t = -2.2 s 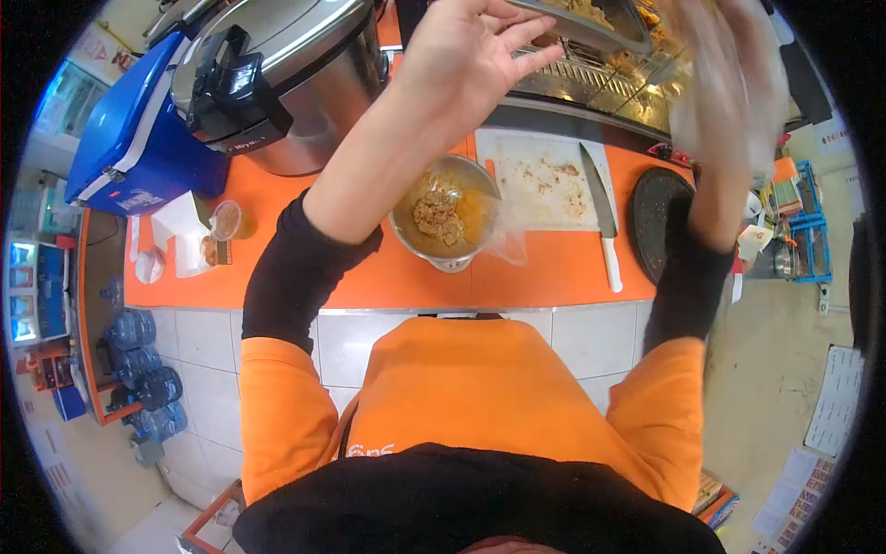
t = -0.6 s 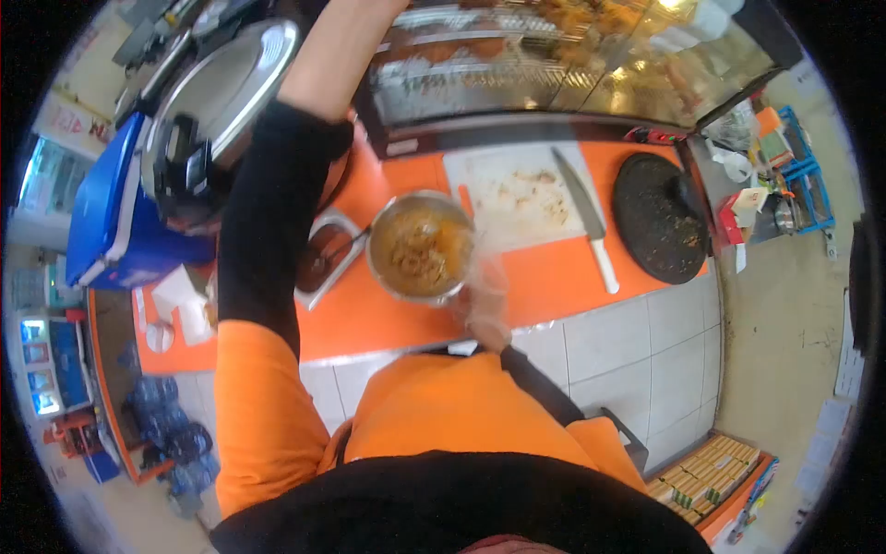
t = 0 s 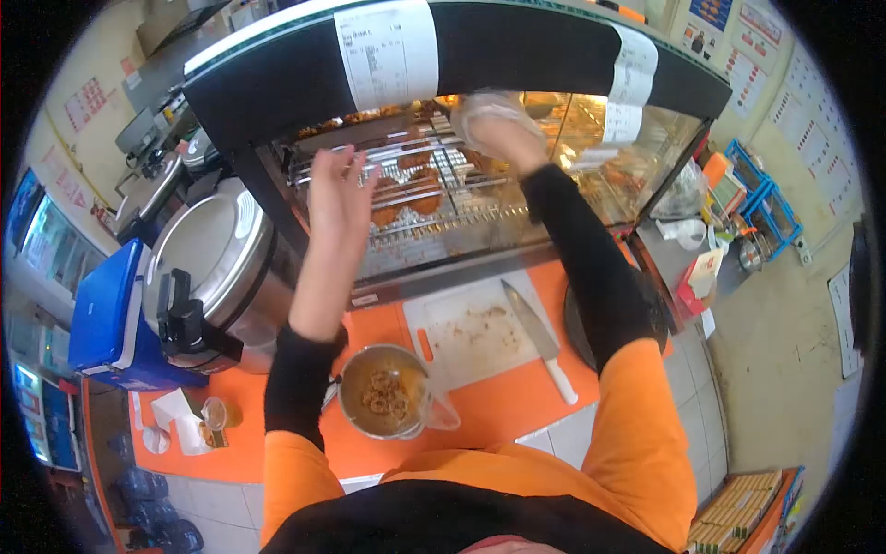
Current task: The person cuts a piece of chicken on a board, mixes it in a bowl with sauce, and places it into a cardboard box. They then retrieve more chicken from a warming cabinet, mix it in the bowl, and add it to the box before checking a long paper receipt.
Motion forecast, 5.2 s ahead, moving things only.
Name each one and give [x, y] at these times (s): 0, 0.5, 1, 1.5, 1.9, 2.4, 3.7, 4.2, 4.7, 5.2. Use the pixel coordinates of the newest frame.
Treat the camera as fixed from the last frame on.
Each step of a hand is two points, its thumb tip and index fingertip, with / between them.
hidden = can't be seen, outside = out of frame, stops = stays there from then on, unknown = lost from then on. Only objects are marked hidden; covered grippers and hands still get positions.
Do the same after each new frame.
handful of fried chicken pieces: hidden hidden hidden hidden [487, 106] [507, 87] [378, 387] [384, 395] stops
left hand: [337, 151]/[342, 149] [279, 394]/[255, 384] [329, 478]/[313, 488] [330, 471]/[317, 476] [328, 472]/[311, 477] [332, 466]/[310, 470] [340, 473]/[324, 480] [330, 470]/[318, 480] stops
right hand: [468, 125]/[473, 127] [460, 82]/[467, 80] [477, 69]/[482, 63] [480, 79]/[486, 65] [479, 84]/[485, 67] [486, 85]/[488, 63] [371, 393]/[349, 392] [460, 115]/[454, 98] [496, 83]/[498, 72] [501, 80]/[505, 69]

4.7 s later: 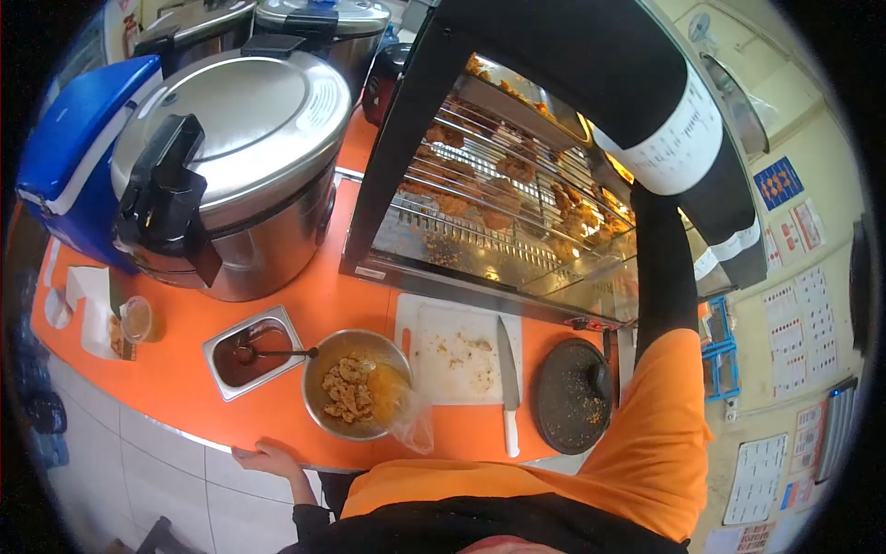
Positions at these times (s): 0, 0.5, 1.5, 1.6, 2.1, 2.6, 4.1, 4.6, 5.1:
left hand: [253, 441]/[232, 447] [255, 443]/[234, 445] [257, 445]/[233, 449] [256, 446]/[232, 451] [256, 446]/[232, 451] [256, 444]/[233, 447] [257, 445]/[233, 448] [255, 451]/[234, 458] [365, 546]/[371, 545]
right hand: [623, 159]/[627, 151] [626, 159]/[631, 150] [604, 190]/[600, 170] [625, 159]/[622, 147] [636, 147]/[635, 139] [629, 161]/[628, 148] [504, 324]/[488, 305] [686, 358]/[697, 343] [454, 440]/[458, 439]

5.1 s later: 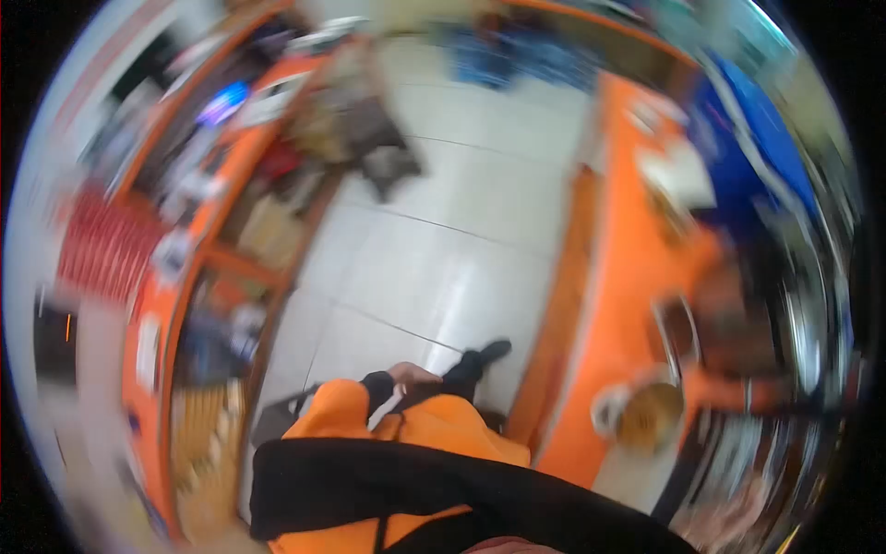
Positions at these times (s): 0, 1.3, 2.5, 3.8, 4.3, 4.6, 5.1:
long white paper receipt: hidden [172, 168] [175, 147] [415, 107] [579, 236] [683, 410] [713, 520]
left hand: [441, 382]/[428, 386] [173, 215]/[168, 214] [163, 184]/[164, 184] [374, 209]/[387, 209] [457, 256]/[471, 261] [501, 337]/[515, 344] [534, 408]/[546, 417]
right hand: [750, 460]/[761, 457] [197, 146]/[193, 147] [177, 146]/[184, 141] outside [713, 29]/[774, 103] unknown

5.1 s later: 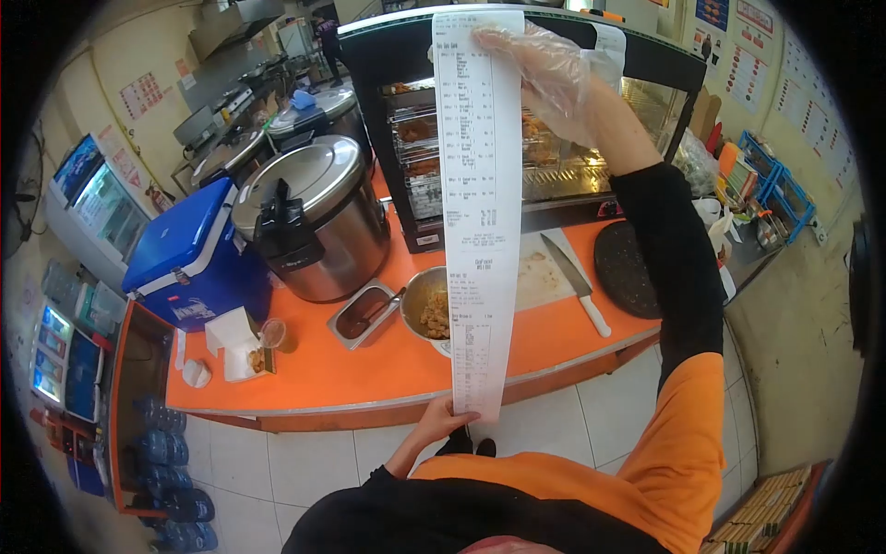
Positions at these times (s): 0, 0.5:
long white paper receipt: [483, 229] [480, 169]
left hand: [477, 416]/[480, 401] [476, 386]/[484, 363]
right hand: [478, 33]/[473, 34] [469, 1]/[469, 7]

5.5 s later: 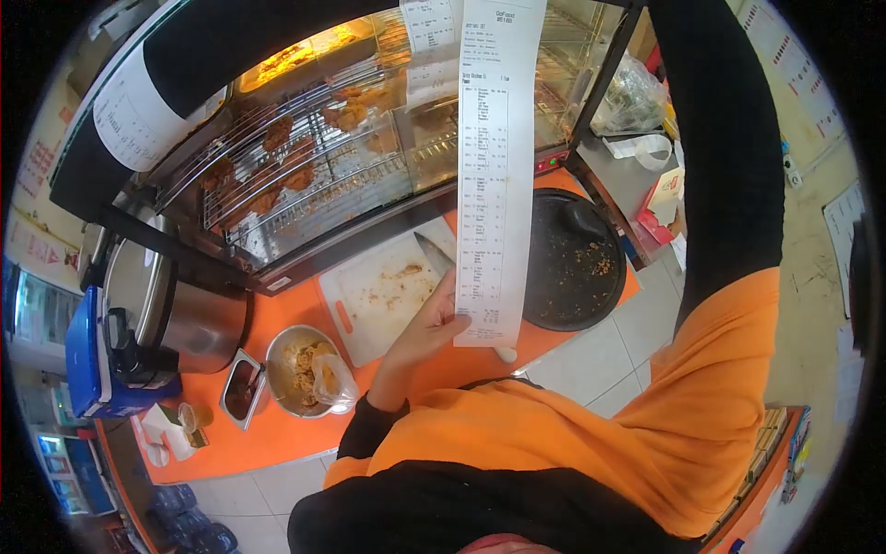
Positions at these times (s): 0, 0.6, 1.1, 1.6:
long white paper receipt: hidden hidden [498, 6] [505, 238]

